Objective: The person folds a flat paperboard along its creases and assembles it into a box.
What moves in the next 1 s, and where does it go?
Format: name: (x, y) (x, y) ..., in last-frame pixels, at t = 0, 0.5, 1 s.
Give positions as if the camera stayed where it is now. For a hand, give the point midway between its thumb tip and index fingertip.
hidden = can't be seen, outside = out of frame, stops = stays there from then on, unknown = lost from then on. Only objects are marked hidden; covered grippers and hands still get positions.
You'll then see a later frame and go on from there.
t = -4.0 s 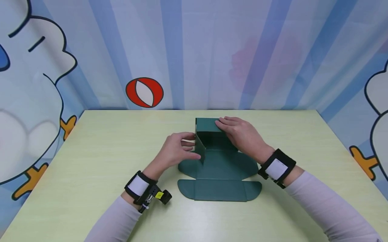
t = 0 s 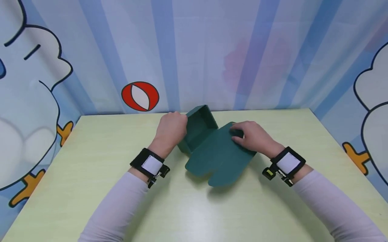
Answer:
green paperboard box: (215, 145) (207, 133) hidden
left hand: (183, 125) (175, 132) unknown
right hand: (228, 131) (236, 106) unknown

